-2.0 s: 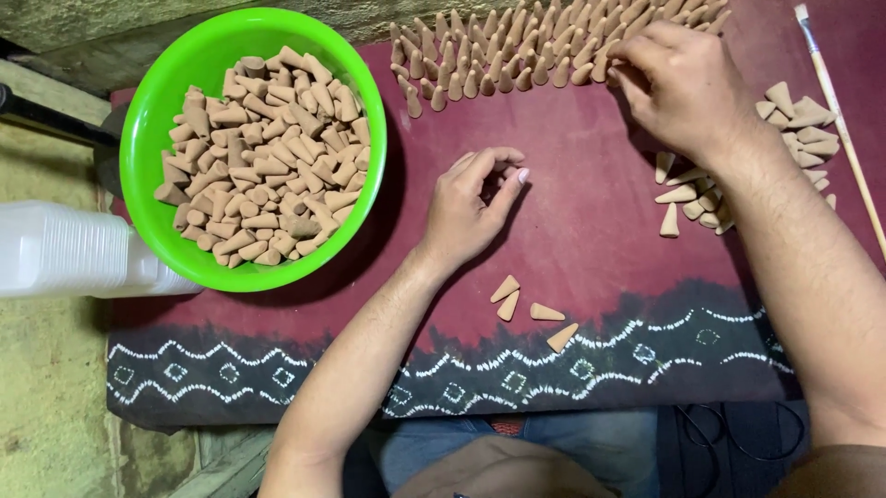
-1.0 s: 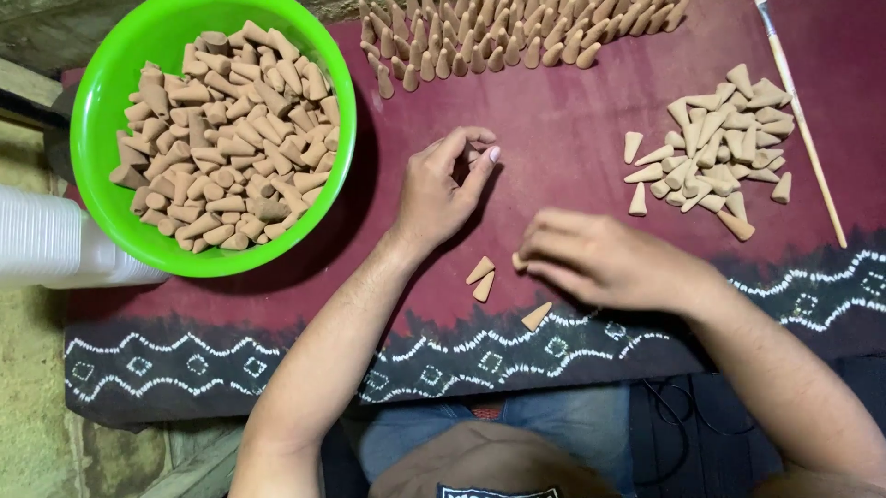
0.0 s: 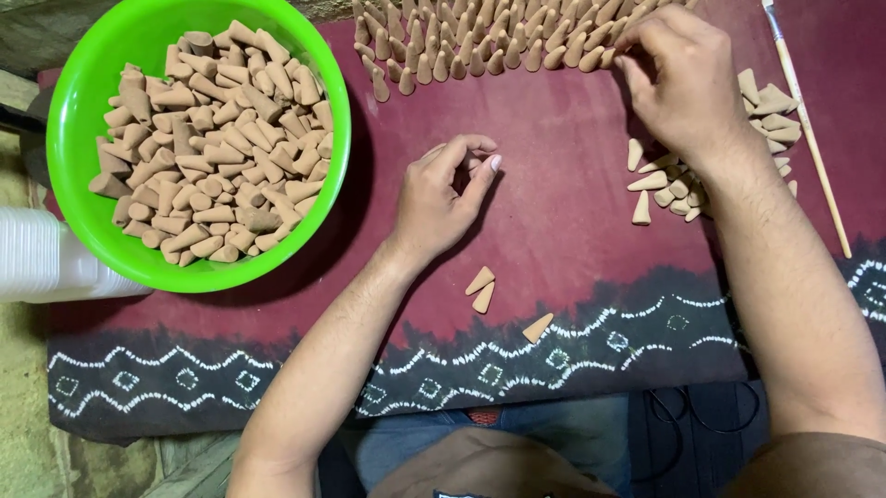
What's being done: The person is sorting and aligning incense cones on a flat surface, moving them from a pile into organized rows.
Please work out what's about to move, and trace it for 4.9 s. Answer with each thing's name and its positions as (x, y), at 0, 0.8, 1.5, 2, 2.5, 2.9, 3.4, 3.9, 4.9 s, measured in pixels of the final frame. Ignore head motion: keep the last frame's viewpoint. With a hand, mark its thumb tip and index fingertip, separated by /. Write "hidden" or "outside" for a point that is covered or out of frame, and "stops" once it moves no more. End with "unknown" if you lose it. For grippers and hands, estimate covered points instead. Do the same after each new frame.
tan incense cone: (537, 326) (535, 334) (644, 50) (628, 50) stops
tan incense cone: (479, 281) (479, 281) (479, 281) (479, 281) (475, 287) (493, 248) (517, 197) (508, 162) (513, 161)
tan incense cone: (483, 297) (483, 297) (483, 297) (483, 297) (504, 268) (522, 242) (547, 206) (671, 66) hidden
left hand: (495, 162)/(494, 152) (495, 163)/(499, 153) (496, 165)/(494, 159) (496, 165)/(494, 159) (490, 161)/(492, 150) (495, 165)/(500, 158) (521, 208)/(517, 189) (495, 162)/(508, 157) (496, 166)/(502, 150)
right hand: (617, 56)/(619, 51) (553, 331)/(550, 323) (650, 43)/(662, 33) (637, 41)/(640, 31) (486, 306)/(474, 301) (510, 285)/(497, 286) (517, 215)/(527, 199) (674, 52)/(676, 35) (641, 66)/(641, 63)

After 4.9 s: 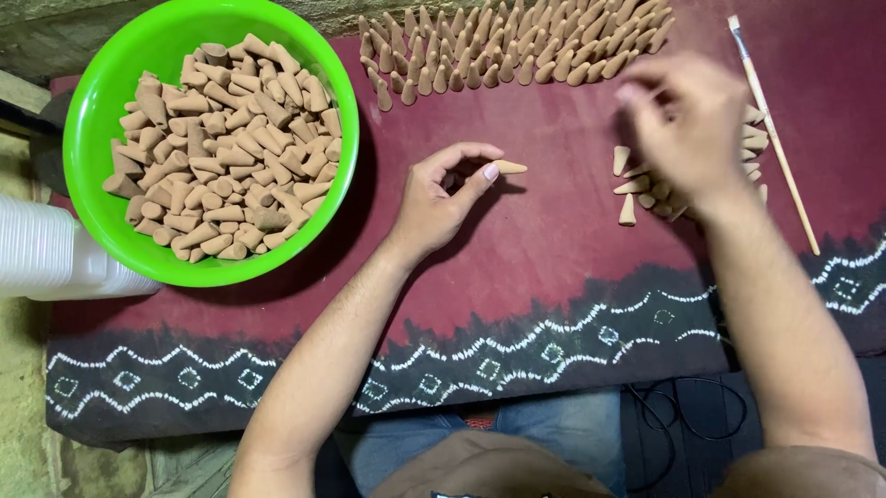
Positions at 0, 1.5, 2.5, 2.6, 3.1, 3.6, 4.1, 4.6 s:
tan incense cone: (509, 167) (642, 61) hidden hidden hidden hidden hidden hidden
pile of pale incense cones: (667, 187) (667, 187) (694, 173) (695, 172) (678, 167) (668, 176) (649, 200) (590, 217)
left hand: (495, 170)/(500, 156) (495, 167)/(498, 153) (513, 193)/(516, 178) (528, 222)/(535, 189) (511, 268)/(518, 241) (422, 264)/(428, 244) (420, 259)/(423, 241) (426, 266)/(422, 239)
right hand: (624, 82)/(624, 79) (654, 53)/(655, 45) (619, 203)/(641, 139) (635, 194)/(662, 126) (635, 183)/(657, 108) (626, 174)/(632, 147) (496, 237)/(490, 227) (688, 119)/(707, 78)

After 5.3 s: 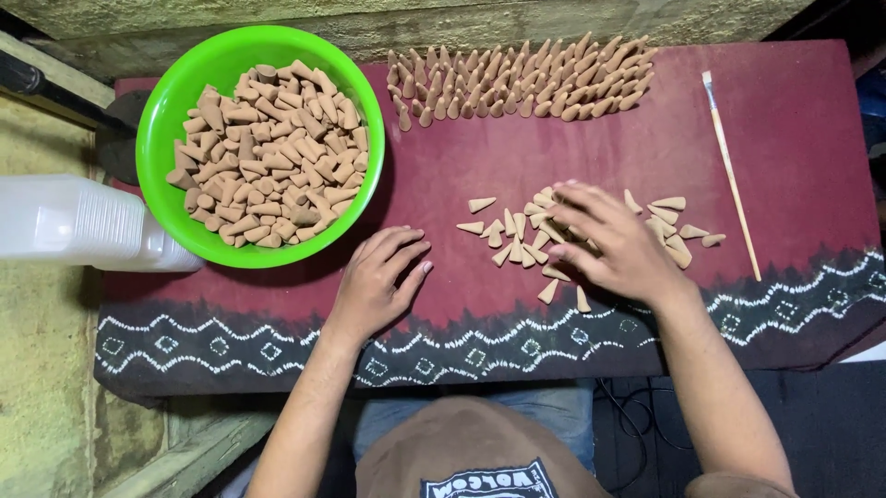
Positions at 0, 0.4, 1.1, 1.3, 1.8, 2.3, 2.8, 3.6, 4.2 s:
pile of pale incense cones: (581, 238) (575, 234) (569, 235) (558, 231) (524, 235) (536, 236) (540, 237) (540, 240) (537, 245)
left hand: (428, 265)/(429, 247) (444, 272)/(445, 242) (517, 293)/(521, 216) (523, 292)/(526, 216) (507, 270)/(510, 214) (475, 272)/(466, 212) (508, 268)/(504, 196) (526, 299)/(546, 182) (523, 270)/(532, 208)
right hand: (553, 241)/(549, 206) (640, 222)/(669, 186) (620, 230)/(636, 192) (577, 229)/(590, 190) (530, 252)/(529, 209) (594, 221)/(589, 194) (572, 202)/(576, 169) (547, 257)/(553, 190) (528, 280)/(537, 188)

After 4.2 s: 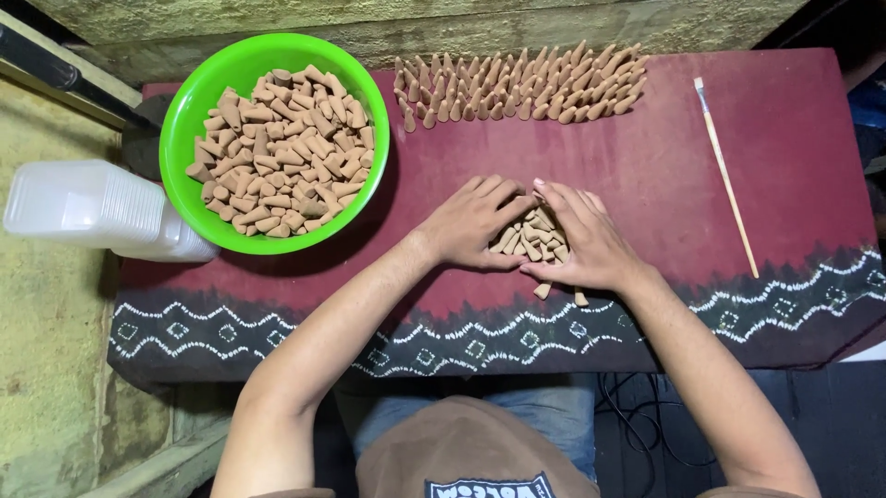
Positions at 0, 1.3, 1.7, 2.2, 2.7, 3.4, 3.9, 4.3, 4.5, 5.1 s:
pile of pale incense cones: (534, 239) (500, 237) (471, 234) (496, 233) (489, 237) (489, 237) (486, 241) (502, 246) stops
tan incense cone: hidden hidden hidden (483, 181) (483, 181) (483, 181) (483, 181) (488, 194) (490, 196) (573, 179)
left hand: (521, 264)/(529, 204) (458, 242)/(459, 218) (452, 238)/(449, 211) (463, 247)/(458, 202) (466, 250)/(462, 201) (466, 252)/(461, 206) (463, 250)/(461, 206) (448, 217)/(442, 194) (445, 213)/(445, 190) (449, 212)/(451, 191)
right hand: (525, 273)/(533, 182) (524, 245)/(520, 222) (464, 242)/(460, 216) (524, 271)/(537, 205) (507, 294)/(502, 233) (515, 245)/(511, 224) (489, 222)/(476, 206) (489, 203)/(481, 180) (490, 208)/(482, 188) (565, 183)/(570, 177)

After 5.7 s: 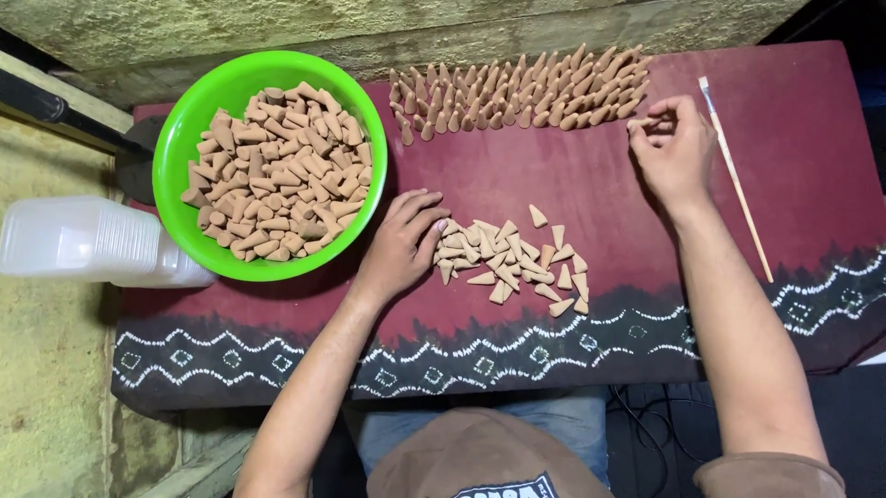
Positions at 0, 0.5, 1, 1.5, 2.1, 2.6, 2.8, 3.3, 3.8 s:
tan incense cone: hidden (450, 218) (442, 198) (475, 190) (564, 202) (575, 200) (562, 191) (594, 149) (612, 119)
left hand: (443, 223)/(449, 213) (438, 221)/(447, 210) (427, 210)/(434, 194) (460, 201)/(472, 176) (545, 211)/(547, 190) (532, 189)/(541, 178) (495, 185)/(501, 176) (455, 196)/(459, 190) (449, 193)/(452, 189)
right hand: (634, 131)/(655, 115) (633, 127)/(643, 116) (635, 128)/(643, 113) (676, 123)/(667, 100) (563, 207)/(565, 197) (579, 207)/(578, 186) (572, 208)/(566, 189) (595, 160)/(596, 151) (629, 124)/(622, 115)

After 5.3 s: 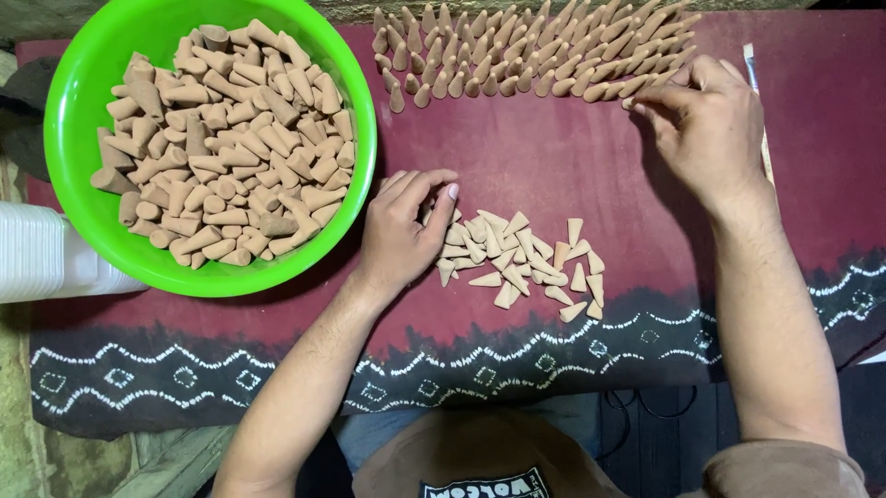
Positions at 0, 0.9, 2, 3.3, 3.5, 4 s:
tan incense cone: (574, 231) (568, 229) (618, 104) (618, 104) (618, 104) hidden
tan incense cone: hidden hidden hidden (568, 154) (570, 145) (597, 108)
left hand: (453, 189)/(455, 180) (454, 193)/(456, 186) (455, 189)/(455, 179) (561, 164)/(568, 152) (556, 152)/(566, 135) (552, 165)/(547, 156)
right hand: (634, 109)/(644, 87) (601, 243)/(563, 217) (606, 113)/(612, 118) (567, 156)/(565, 139) (574, 146)/(579, 137) (610, 102)/(613, 100)

